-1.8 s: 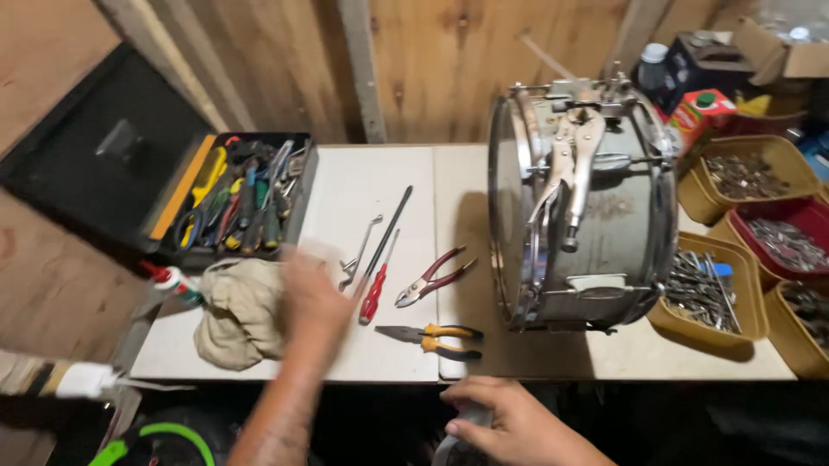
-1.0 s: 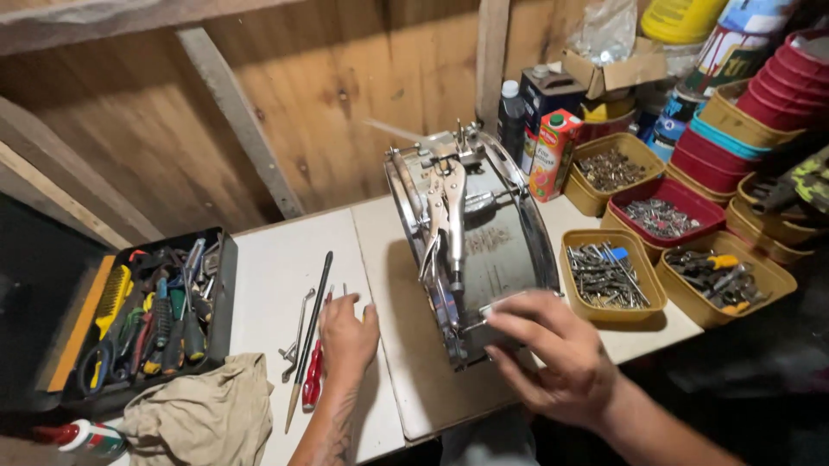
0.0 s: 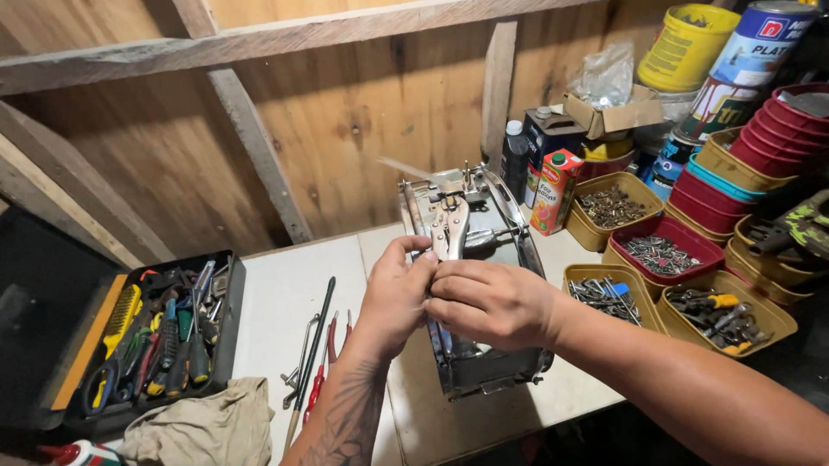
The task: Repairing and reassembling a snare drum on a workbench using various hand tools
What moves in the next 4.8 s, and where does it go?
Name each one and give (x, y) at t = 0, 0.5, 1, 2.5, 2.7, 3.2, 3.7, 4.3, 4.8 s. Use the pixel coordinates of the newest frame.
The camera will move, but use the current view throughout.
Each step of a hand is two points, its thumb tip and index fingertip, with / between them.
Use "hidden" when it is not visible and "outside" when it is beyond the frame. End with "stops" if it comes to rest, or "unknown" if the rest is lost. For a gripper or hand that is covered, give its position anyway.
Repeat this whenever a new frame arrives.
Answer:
metal snare drum: (482, 259) (482, 259) (482, 259) (482, 259) (482, 259) (482, 259) (482, 259) (470, 272) (479, 258)
silver locking pliers: (448, 239) (450, 238) (455, 236) (388, 441) (386, 413) (376, 393) (369, 416) stops
left hand: (429, 254)/(431, 242) (426, 258)/(421, 250) (427, 264)/(422, 255) (404, 448)/(404, 458) (394, 439)/(362, 401) (412, 406)/(401, 382) (446, 439)/(439, 414) (533, 459)/(512, 438) (387, 341)/(372, 318)
right hand: (434, 315)/(428, 304) (430, 313)/(422, 303) (433, 311)/(426, 305) outside/(429, 456) outside/(502, 465) (559, 406)/(564, 375) (553, 373)/(568, 339) (560, 306)/(586, 269) (556, 274)/(570, 249)

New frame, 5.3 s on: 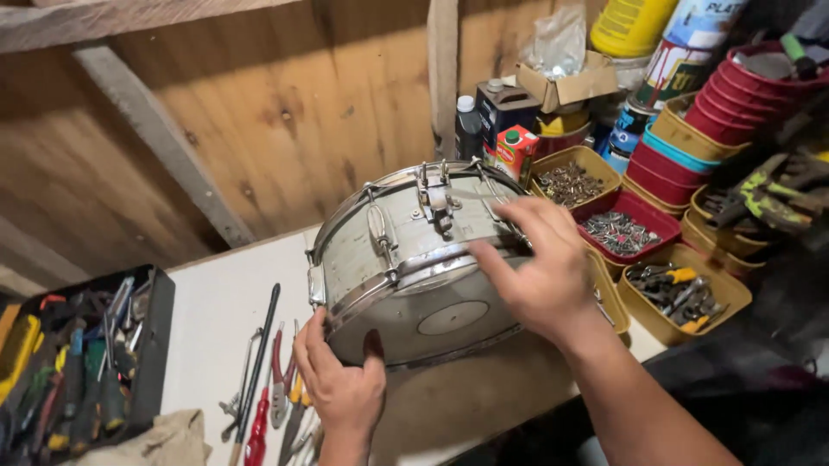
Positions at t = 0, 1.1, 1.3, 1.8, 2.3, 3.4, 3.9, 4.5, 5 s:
metal snare drum: (427, 265) (480, 381) (466, 394) (451, 369) (457, 364) (443, 337) stops
silver locking pliers: (308, 447) (308, 447) (308, 447) (308, 447) (308, 447) (320, 394) (311, 395) (298, 397) (294, 383)
black-taped drumstick: (256, 369) (256, 369) (256, 369) (256, 369) (256, 369) (252, 386) (217, 393) stops
red-handled screwdriver: (260, 417) (260, 417) (260, 417) (260, 417) (260, 417) (251, 430) (228, 424) stops
red-handled slip-joint pliers: (281, 375) (281, 375) (281, 375) (281, 375) (281, 375) (277, 363) (234, 379) stops
yellow and black needle-nose pliers: (297, 404) (297, 404) (297, 404) (297, 404) (297, 404) (296, 380) (281, 386) (263, 393) (263, 393)
bent silver wrench: (245, 375) (245, 375) (245, 375) (245, 375) (245, 375) (247, 372) (193, 387) stops
left hand: (367, 336)/(319, 311) outside outside outside outside (328, 402)/(305, 382) (301, 346)/(293, 337) (356, 315)/(342, 304) (327, 398)/(309, 392)
right hand: (474, 245)/(493, 212) outside outside outside outside outside (555, 443)/(553, 436) (497, 301)/(508, 275) (507, 322)/(518, 310)

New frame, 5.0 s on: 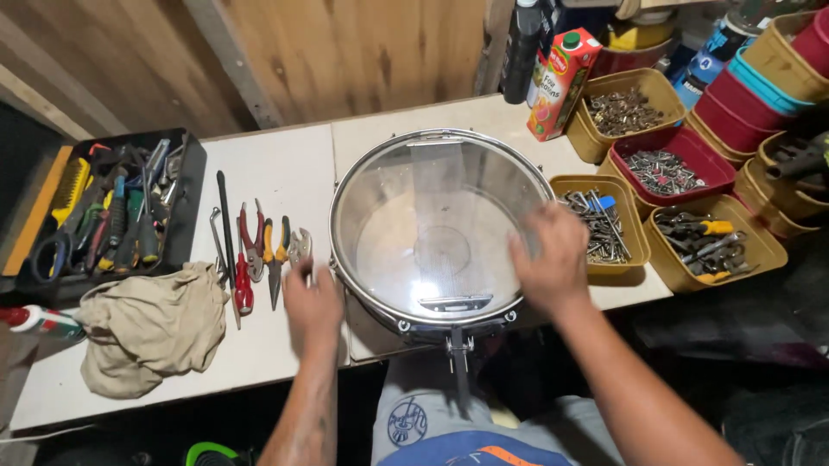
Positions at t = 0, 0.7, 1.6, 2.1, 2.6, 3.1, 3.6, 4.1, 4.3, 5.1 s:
metal snare drum: (443, 236) (444, 237) (441, 235) (436, 235) (439, 147) (436, 128) stops
silver locking pliers: (301, 252) (283, 263) stops
black-taped drumstick: (228, 246) (219, 248) (218, 257) (234, 318) (315, 325) (369, 333) (369, 318) (327, 288) (334, 299) (319, 258)
left hand: (328, 272)/(314, 265) (262, 302)/(245, 294) (221, 295)/(217, 295) (265, 373)/(261, 372) (331, 389)/(329, 384) (372, 404)/(370, 398) (376, 374)/(366, 360) (316, 307)/(313, 289) (320, 305)/(330, 293) (292, 266)/(316, 249)
right hand: (510, 232)/(524, 222) (438, 353)/(449, 317) (444, 326)/(444, 315) (459, 234)/(477, 216) (416, 88)/(442, 78) (406, 55)/(427, 67) (408, 47)/(427, 49) (394, 44)/(413, 58) stops

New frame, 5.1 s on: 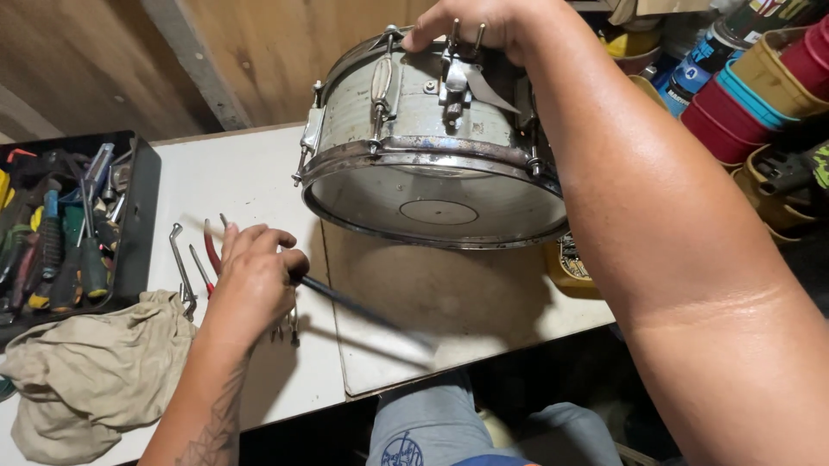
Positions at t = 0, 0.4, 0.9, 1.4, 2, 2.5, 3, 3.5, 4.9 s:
metal snare drum: (437, 140) (435, 140) (435, 139) (436, 140) (410, 157) (424, 139) (438, 134) (441, 137) (440, 143)
black-taped drumstick: (315, 285) (309, 281) (306, 273) (305, 269) (242, 303) (272, 302) (290, 312) stops
left hand: (280, 292)/(306, 270) (281, 263)/(302, 263) (281, 273)/(298, 256) (271, 274)/(288, 248) (228, 309)/(231, 289) (296, 335)/(296, 326) (307, 336)/(312, 333) stops
right hand: (404, 45)/(423, 55) (402, 46)/(421, 53) (404, 45)/(428, 57) (404, 43)/(417, 58) (487, 7)/outside (483, 68)/(485, 33) (434, 138)/(501, 43) (409, 136)/(485, 35) (523, 128)/(486, 65)

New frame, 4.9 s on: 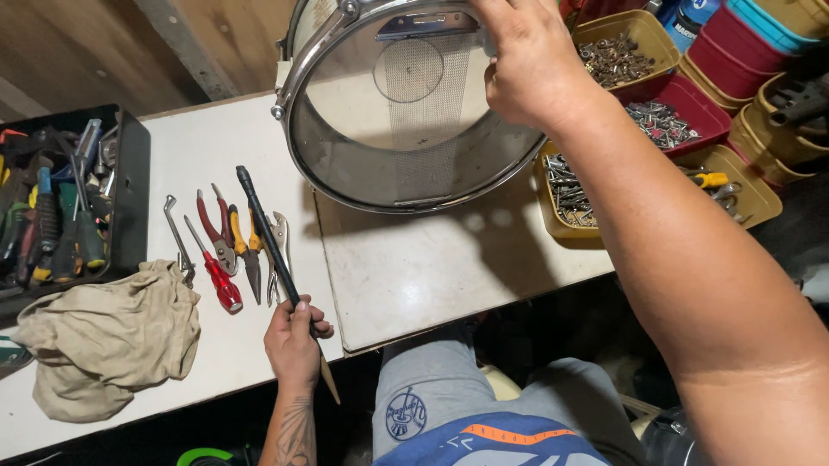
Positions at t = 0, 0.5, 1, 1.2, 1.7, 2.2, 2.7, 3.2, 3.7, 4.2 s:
right hand: (504, 65)/outside (502, 66)/outside (438, 47)/outside (432, 41)/outside (430, 40)/outside (439, 24)/outside (432, 29)/outside (431, 37)/outside (422, 92)/outside (426, 93)/outside

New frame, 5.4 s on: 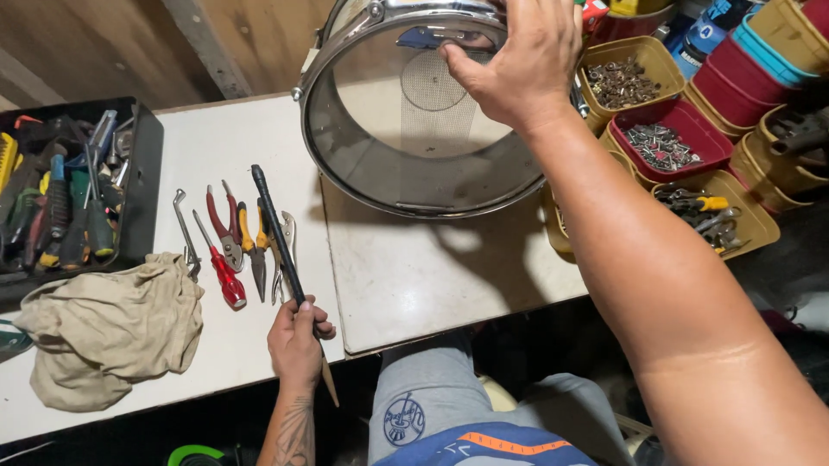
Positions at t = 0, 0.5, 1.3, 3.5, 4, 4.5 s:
metal snare drum: (434, 93) (441, 107) (456, 246) hidden hidden (448, 290)
black-taped drumstick: (294, 281) (288, 287) (322, 328) (272, 322) (296, 316) (310, 305)
left hand: (304, 304)/(312, 300) (302, 308)/(307, 304) (350, 336)/(350, 338) (257, 359)/(257, 323) (278, 355)/(278, 317) (258, 346)/(274, 299)
right hand: (449, 46)/(499, 0) (482, 136)/(529, 100) (550, 357)/(562, 371) unknown

